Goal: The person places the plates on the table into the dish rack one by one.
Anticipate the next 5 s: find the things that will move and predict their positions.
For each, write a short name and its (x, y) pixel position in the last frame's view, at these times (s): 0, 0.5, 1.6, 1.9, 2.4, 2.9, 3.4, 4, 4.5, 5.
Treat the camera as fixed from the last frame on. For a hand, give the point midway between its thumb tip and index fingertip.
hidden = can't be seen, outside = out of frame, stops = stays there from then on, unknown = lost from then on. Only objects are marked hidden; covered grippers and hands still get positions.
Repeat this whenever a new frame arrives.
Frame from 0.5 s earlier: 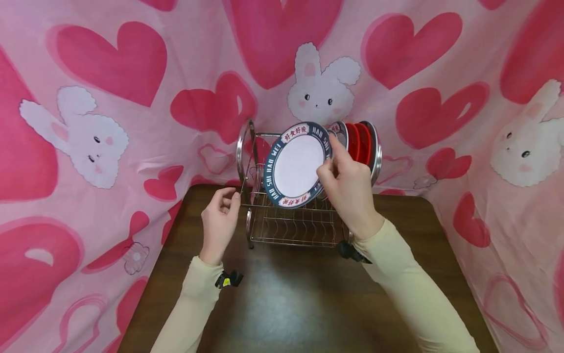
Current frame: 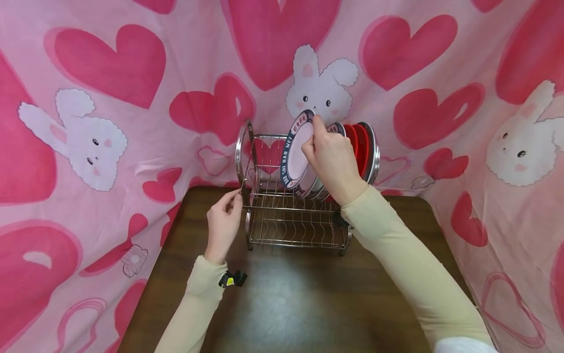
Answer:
white plate with dark blue lettered rim: (299, 153) (297, 162) (294, 166) (295, 166) (295, 167) stops
right hand: (314, 127) (305, 130) (299, 141) (302, 143) (308, 142) (309, 142) (312, 146) (335, 195) (350, 230) (353, 245)

